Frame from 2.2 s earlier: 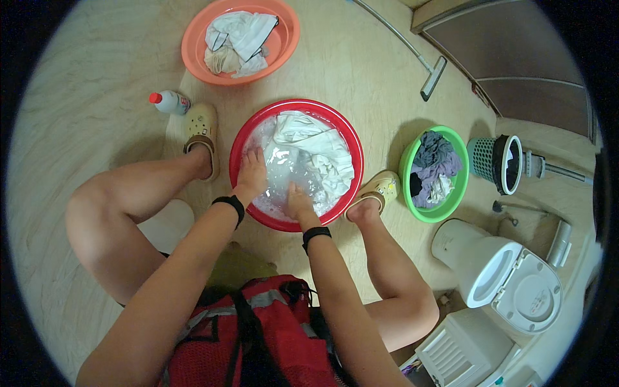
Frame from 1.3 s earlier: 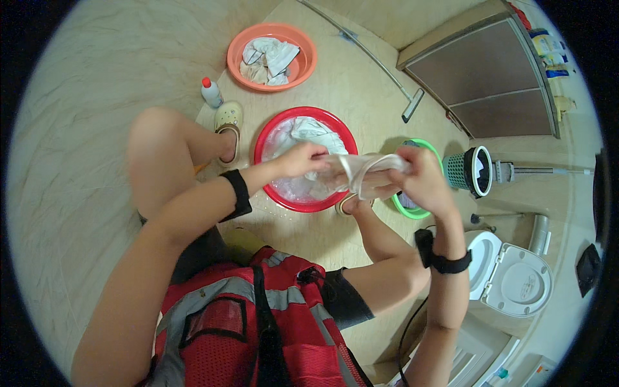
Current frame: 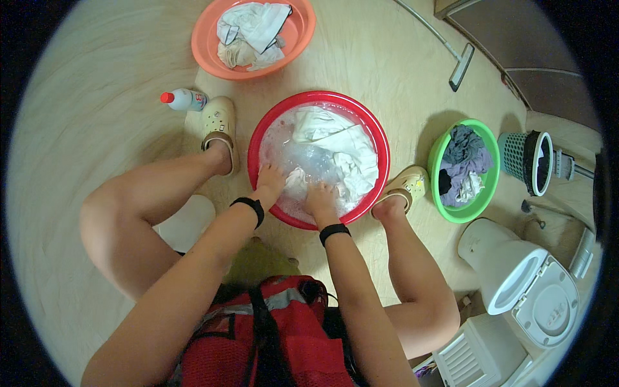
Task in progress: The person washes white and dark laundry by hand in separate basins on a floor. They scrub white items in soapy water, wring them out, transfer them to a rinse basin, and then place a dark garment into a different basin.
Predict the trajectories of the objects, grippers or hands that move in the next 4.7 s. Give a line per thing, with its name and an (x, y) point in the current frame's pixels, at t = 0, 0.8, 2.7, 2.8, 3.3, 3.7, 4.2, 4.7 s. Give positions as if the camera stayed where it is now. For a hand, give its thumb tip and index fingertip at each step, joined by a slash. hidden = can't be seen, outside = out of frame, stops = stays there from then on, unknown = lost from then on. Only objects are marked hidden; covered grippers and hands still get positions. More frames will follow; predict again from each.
pale pink padded garment: (298, 182) (309, 170) (329, 194) (330, 193) (301, 177) (306, 177) (303, 171) (311, 177)
left hand: (284, 180)/(289, 172) (288, 147)/(288, 139) (297, 177)/(300, 162) (295, 174)/(298, 160) (291, 176)/(298, 166) (295, 170)/(293, 170) (291, 164)/(298, 150) (292, 163)/(291, 163)
right hand: (305, 199)/(312, 184) (343, 180)/(339, 164) (358, 194)/(357, 184) (359, 190)/(358, 181) (318, 189)/(319, 168) (320, 191)/(319, 183) (318, 185)/(325, 167) (321, 182)/(324, 180)

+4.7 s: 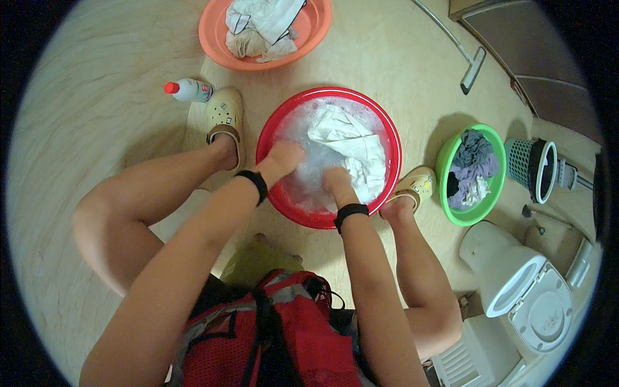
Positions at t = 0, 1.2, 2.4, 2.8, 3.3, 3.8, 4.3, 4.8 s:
pale pink padded garment: (311, 172) (343, 182) (331, 181) (320, 172) (326, 178) (327, 198) (318, 223) (317, 241)
left hand: (291, 159)/(291, 158) (353, 137)/(357, 147) (327, 154)/(340, 153) (326, 166)/(332, 160) (333, 184)/(337, 166) (329, 200)/(345, 182) (330, 213)/(346, 201) (349, 245)/(353, 220)
right hand: (322, 178)/(325, 175) (311, 191)/(335, 159) (336, 220)/(358, 188) (338, 195)/(350, 173) (314, 221)/(312, 200) (311, 237)/(309, 227) (347, 182)/(355, 154) (349, 181)/(332, 191)

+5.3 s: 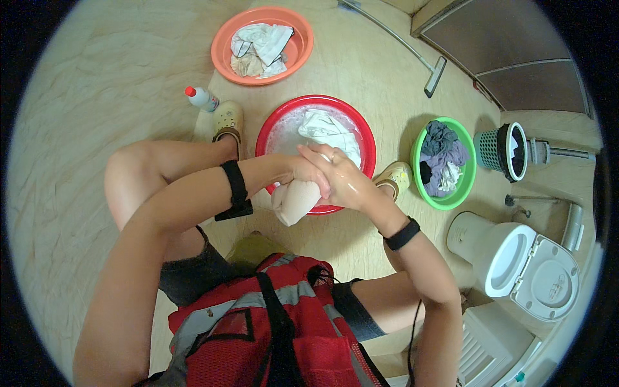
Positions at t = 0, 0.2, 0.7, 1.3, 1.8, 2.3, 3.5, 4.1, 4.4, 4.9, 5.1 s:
pale pink padded garment: (298, 196) (295, 203) (287, 203) (304, 141) (320, 145) (272, 72) (248, 58) stops
large white shirt: (330, 133) (330, 133) (330, 133) (330, 133) (330, 133) (327, 128) (319, 163) (391, 169) (445, 98) (339, 144) (321, 152)
left hand: (327, 197)/(324, 193) (318, 206)/(321, 198) (307, 194)/(306, 186) (318, 137)/(314, 134) (330, 146)/(327, 134) (273, 53)/(280, 64) (299, 177)/(298, 169) (373, 83)/(373, 97) outside (325, 95)/(317, 104) (317, 131)/(305, 122)
right hand: (324, 194)/(305, 148) (320, 192)/(313, 165) (316, 191)/(319, 188) (299, 183)/(335, 145) (303, 178)/(303, 171) (331, 143)/(343, 132) (330, 190)/(328, 184) (465, 146)/(466, 130) unknown

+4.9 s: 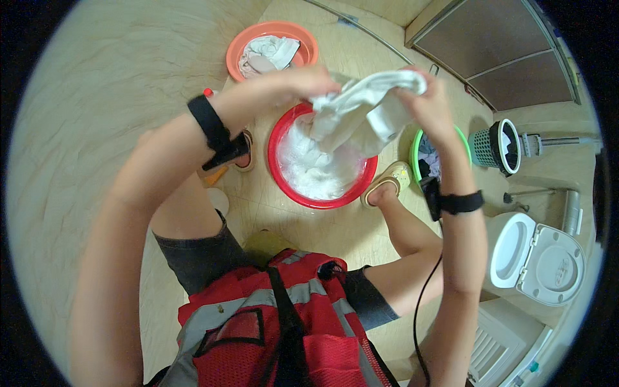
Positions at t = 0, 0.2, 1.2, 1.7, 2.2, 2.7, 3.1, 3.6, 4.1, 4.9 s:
large white shirt: (353, 116) (333, 139) (325, 149) (331, 142) (336, 150) (372, 139) (368, 132) (338, 140) (326, 136) (326, 145)
left hand: (338, 89)/(330, 98) (328, 127)/(316, 121) (310, 159)/(316, 156) (308, 160)/(312, 146) (324, 185)/(325, 158) (340, 137)/(343, 133) (328, 105)/(334, 105) (312, 130)/(320, 115) (302, 159)/(319, 149) (305, 146)/(307, 140)
right hand: (394, 90)/(393, 79) (356, 126)/(363, 114) (340, 171)/(335, 158) (318, 197)/(333, 186) (362, 164)/(358, 165) (435, 115)/(422, 126) (462, 105)/(449, 115) (376, 124)/(375, 125) (324, 180)/(328, 151) (347, 155)/(346, 152)

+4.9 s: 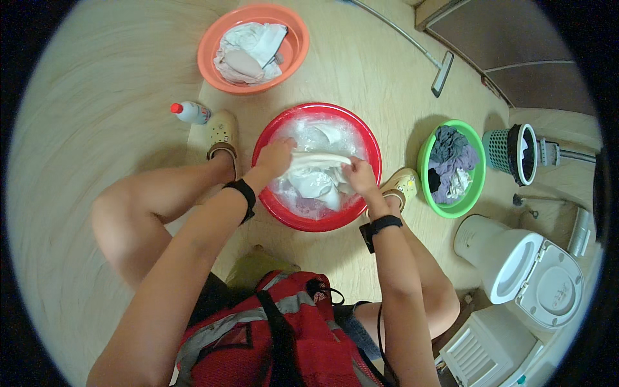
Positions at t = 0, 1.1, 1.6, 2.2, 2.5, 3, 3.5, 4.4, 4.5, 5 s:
large white shirt: (316, 169) (317, 183) (322, 162) (325, 184) (339, 181) (374, 181) (364, 193) (317, 163) (316, 163) (320, 159)
left hand: (294, 158)/(296, 150) (312, 135)/(309, 144) (335, 129)/(337, 129) (334, 138)/(348, 156) (319, 181)/(329, 170) (294, 127)/(297, 113) (336, 141)/(337, 120) (296, 157)/(295, 143) (297, 157)/(294, 143) (299, 165)/(305, 159)
right hand: (344, 167)/(343, 162) (402, 155)/(399, 146) (362, 145)/(358, 151) (357, 138)/(355, 155) (408, 146)/(398, 167) (554, 167)/(514, 190) (455, 165)/(447, 167) (306, 187)/(312, 178) (305, 189)/(310, 182) (315, 175)/(323, 168)

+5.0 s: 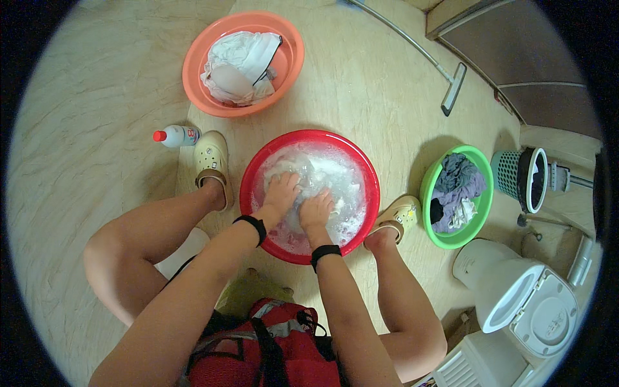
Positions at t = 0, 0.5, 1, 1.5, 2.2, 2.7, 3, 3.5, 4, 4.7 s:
large white shirt: (314, 184) (311, 191) (306, 224) outside (307, 188) (310, 193) (308, 202) (309, 268) (341, 259) (357, 265)
left hand: (292, 191)/(298, 184) (295, 170)/(298, 165) (267, 158)/(262, 139) unknown
right hand: (309, 200)/(317, 192) (327, 199)/(333, 195) (413, 230)/(413, 221) unknown

